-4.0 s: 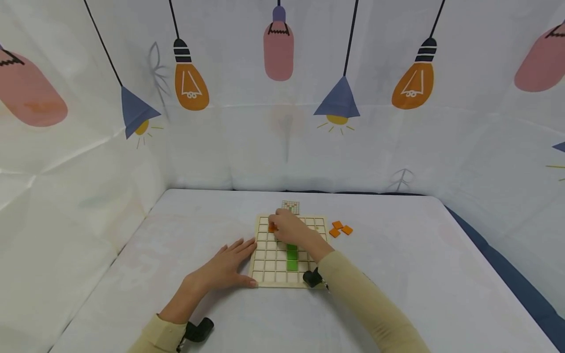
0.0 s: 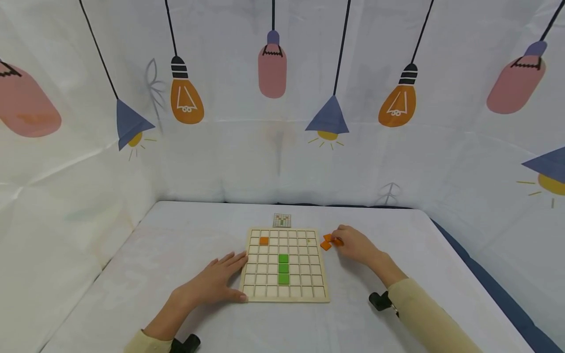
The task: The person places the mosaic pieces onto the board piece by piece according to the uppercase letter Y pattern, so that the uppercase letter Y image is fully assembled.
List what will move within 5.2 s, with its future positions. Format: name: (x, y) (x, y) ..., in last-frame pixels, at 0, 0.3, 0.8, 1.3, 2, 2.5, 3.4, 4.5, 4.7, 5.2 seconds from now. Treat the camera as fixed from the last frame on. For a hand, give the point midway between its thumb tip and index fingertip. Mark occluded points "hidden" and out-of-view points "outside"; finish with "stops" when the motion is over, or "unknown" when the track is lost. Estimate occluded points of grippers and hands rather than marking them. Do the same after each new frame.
orange square mosaic tile: (338, 241) (338, 241) (338, 242) (338, 243) (337, 243) (331, 241) (315, 243) (294, 246) (292, 247) (284, 248)
right hand: (337, 245) (339, 246) (341, 248) (339, 249) (339, 249) (333, 247) (315, 249) (295, 252) (291, 252) (284, 254)

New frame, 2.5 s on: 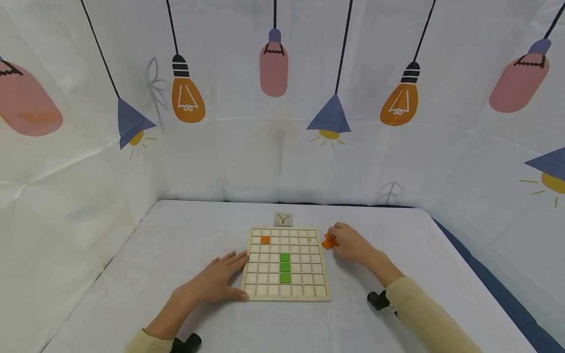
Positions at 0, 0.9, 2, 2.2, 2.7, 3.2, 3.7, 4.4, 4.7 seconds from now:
orange square mosaic tile: (333, 240) (316, 242) (296, 245) (293, 246) (285, 247) (280, 248) stops
right hand: (334, 246) (317, 248) (297, 251) (293, 252) (286, 253) (281, 254) stops

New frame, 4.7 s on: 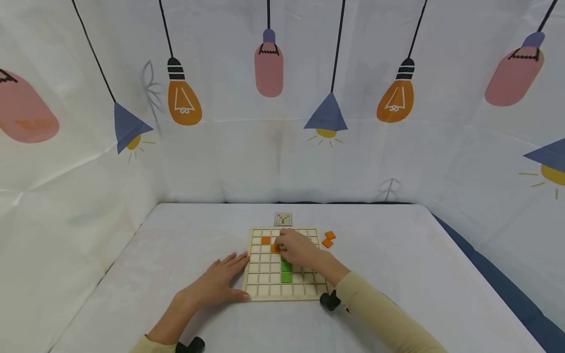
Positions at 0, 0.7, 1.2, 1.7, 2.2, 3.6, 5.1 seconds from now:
right hand: (278, 253) (288, 252) (301, 251) (311, 250) (322, 247) (332, 251) (324, 251)

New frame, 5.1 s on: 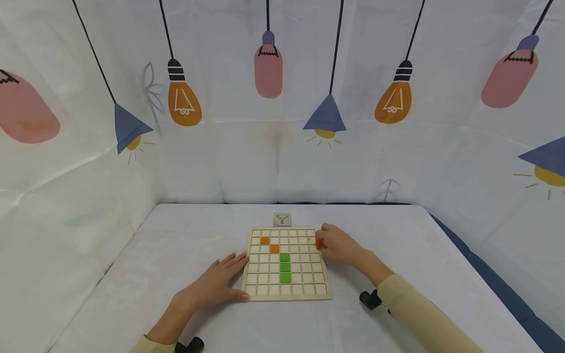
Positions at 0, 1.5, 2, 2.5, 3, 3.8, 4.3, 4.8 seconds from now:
orange square mosaic tile: (320, 244) (304, 245) (299, 246) (296, 247) stops
right hand: (322, 250) (305, 252) (299, 253) (296, 252) (296, 252) (299, 252) (306, 249) (313, 247)

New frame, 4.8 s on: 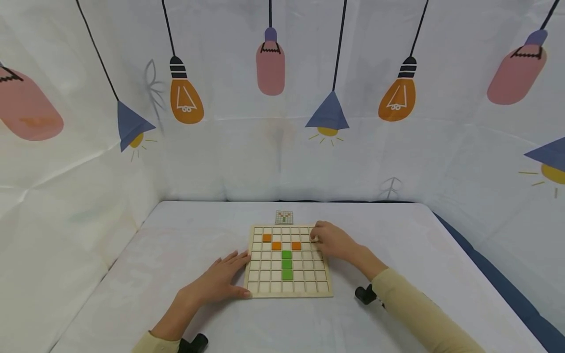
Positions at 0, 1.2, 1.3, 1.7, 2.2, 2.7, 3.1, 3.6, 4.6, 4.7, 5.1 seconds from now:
orange square mosaic tile: hidden (332, 234) (333, 234) (332, 233) (331, 233) (331, 234) (331, 235) (330, 235) (316, 235) (314, 235) (311, 236)
right hand: (315, 245) (334, 239) (334, 239) (334, 238) (334, 238) (333, 238) (333, 240) (332, 241) (320, 239) (318, 240) (313, 240)

